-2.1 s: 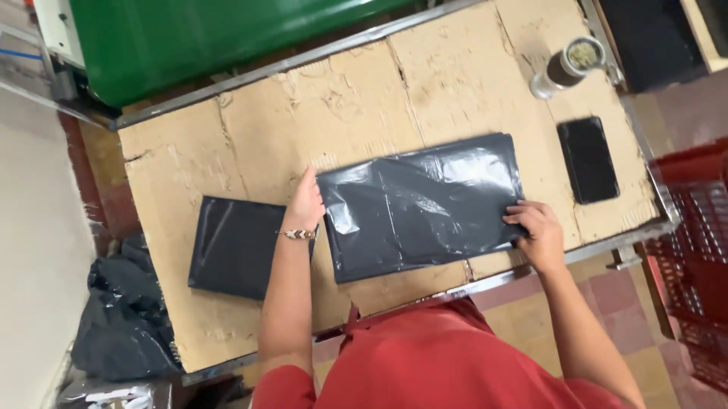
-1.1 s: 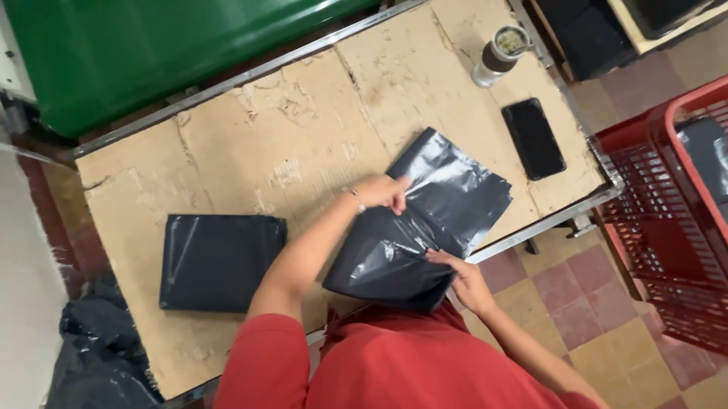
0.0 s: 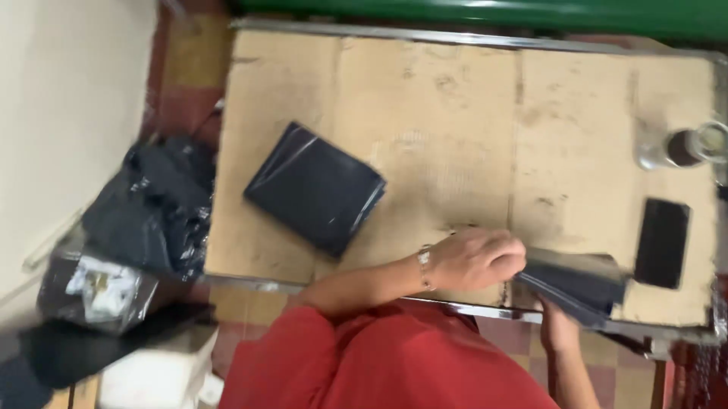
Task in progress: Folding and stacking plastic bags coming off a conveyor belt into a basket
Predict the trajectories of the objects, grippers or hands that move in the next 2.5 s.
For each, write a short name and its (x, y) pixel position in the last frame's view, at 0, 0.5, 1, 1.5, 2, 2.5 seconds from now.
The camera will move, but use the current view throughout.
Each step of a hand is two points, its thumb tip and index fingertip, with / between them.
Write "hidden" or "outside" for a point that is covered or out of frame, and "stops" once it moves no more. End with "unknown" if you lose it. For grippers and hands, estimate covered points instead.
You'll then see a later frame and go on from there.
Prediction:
black plastic bag: (569, 284) (321, 179) (312, 178) (321, 195) (560, 353) outside
left hand: (517, 263)/(512, 260) (267, 156)/(251, 155) (310, 179)/(274, 148) (311, 162)/(295, 142) (566, 358)/(582, 322) (598, 324)/(591, 309)
right hand: (535, 283)/(532, 287) (357, 205)/(360, 205) (312, 268)/(296, 241) (328, 248)/(336, 197) (585, 358)/(596, 331) outside

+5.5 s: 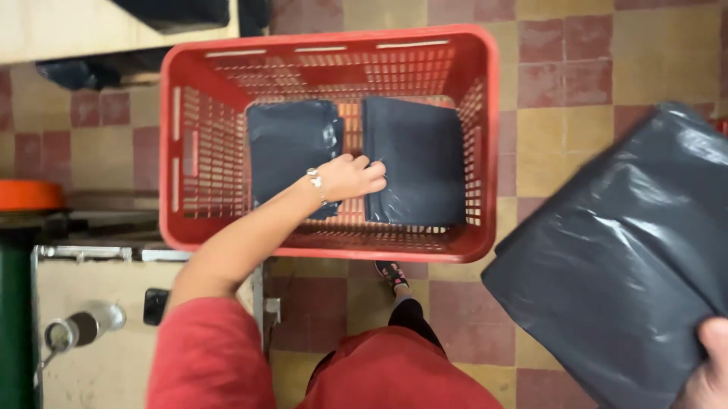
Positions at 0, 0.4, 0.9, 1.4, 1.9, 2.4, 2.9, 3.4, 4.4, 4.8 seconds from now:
black plastic bag: (620, 261) (399, 151) (343, 216) hidden hidden hidden hidden hidden hidden hidden
black plastic bag: hidden hidden hidden outside outside outside (72, 394) stops
folded black plastic bag: (414, 160) (348, 250) hidden hidden hidden hidden hidden hidden hidden hidden
left hand: (370, 177)/(372, 182) (245, 254)/(244, 255) outside outside outside outside outside outside outside outside
right hand: (703, 310)/(686, 266) (425, 147)/(428, 122) (354, 210)/(359, 204) outside outside/(61, 386) outside outside outside outside outside

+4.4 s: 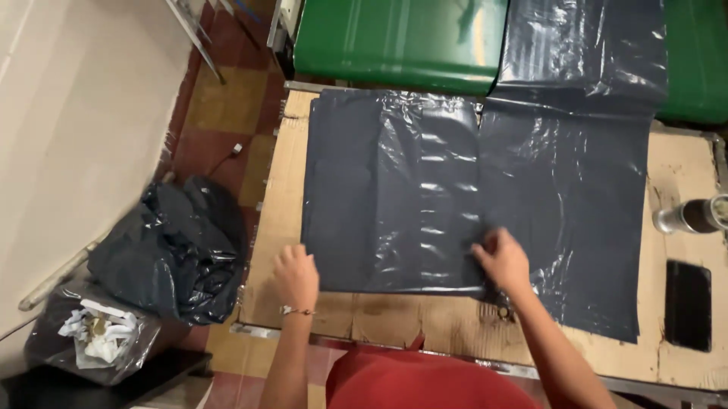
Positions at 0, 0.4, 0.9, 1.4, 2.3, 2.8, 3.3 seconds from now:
black plastic bag: (392, 193) (396, 191) (396, 189) (390, 231) (394, 257) (396, 286) (424, 270)
left hand: (317, 253)/(309, 251) (415, 229)/(407, 200) (407, 215)/(405, 200) (325, 204)/(323, 194) (359, 309)/(359, 271) (376, 276)/(376, 288) (376, 247)/(361, 239)
right hand: (473, 243)/(488, 239) (445, 130)/(476, 111) (442, 124)/(470, 122) (467, 234)/(465, 229) (385, 296)/(388, 260) (406, 340)/(401, 335) (456, 301)/(450, 302)

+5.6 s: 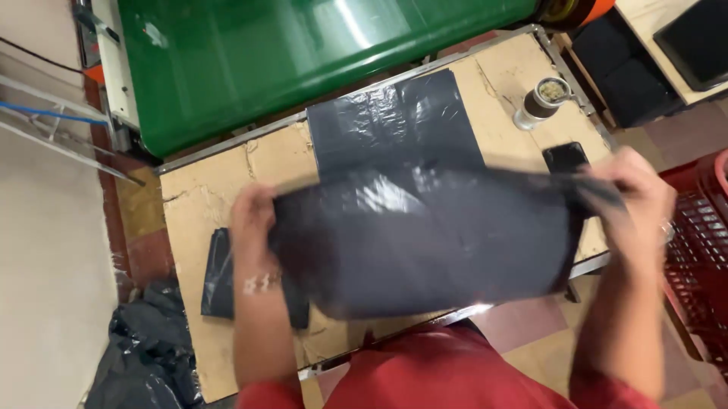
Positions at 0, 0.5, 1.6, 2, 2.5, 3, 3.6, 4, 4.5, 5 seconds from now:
black plastic bag: (432, 216) (401, 185) (416, 224) (412, 224) (444, 232) (470, 231) (490, 244) (301, 244) (269, 262) (273, 271)
left hand: (286, 206)/(278, 210) (325, 173)/(317, 175) (305, 191)/(335, 193) (363, 237)/(346, 227) (443, 282)/(435, 281) (424, 209)/(409, 211) (452, 234)/(444, 231) (219, 274)/(207, 282) (221, 266)/(187, 260) (235, 252)/(225, 246)
right hand: (577, 215)/(581, 195) (454, 115)/(465, 110) (492, 201)/(494, 195) (514, 247)/(491, 229) (428, 299)/(423, 282) (493, 267)/(487, 269) (498, 270)/(503, 275) (345, 260)/(355, 259) (291, 302)/(276, 277) (271, 338)/(260, 299)

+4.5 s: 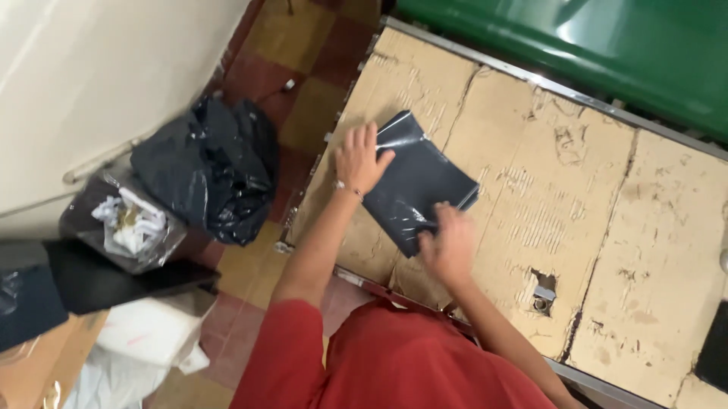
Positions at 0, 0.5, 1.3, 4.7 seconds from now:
black plastic bag: (415, 182) (423, 194) outside hidden
left hand: (393, 153)/(372, 124) (406, 151)/(399, 139) (638, 360)/(655, 345) (506, 151)/(509, 152)
right hand: (424, 233)/(437, 205) (402, 249)/(416, 210) outside (699, 193)/(694, 194)

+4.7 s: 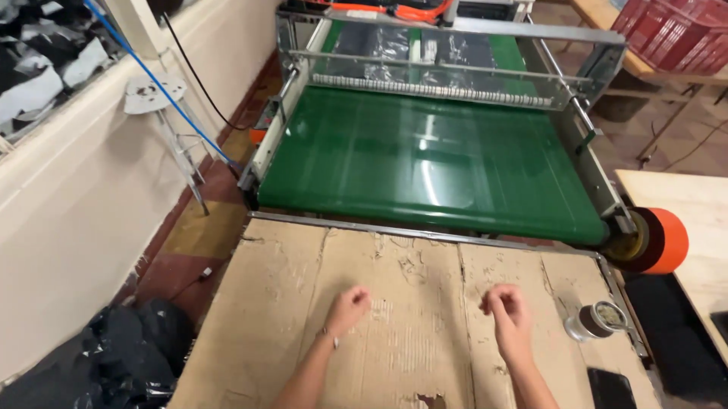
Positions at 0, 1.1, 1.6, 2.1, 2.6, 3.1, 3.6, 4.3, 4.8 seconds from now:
black plastic bag: (370, 51) (373, 143) (370, 234) outside (344, 339) (331, 348) (332, 337) (335, 314) (320, 349)
black plastic bag: (457, 59) (483, 171) (484, 224) (486, 295) stops
left hand: (366, 298)/(369, 297) (318, 227)/(333, 231) (288, 329)/(303, 331) unknown
right hand: (493, 297)/(490, 298) (493, 245)/(481, 251) unknown

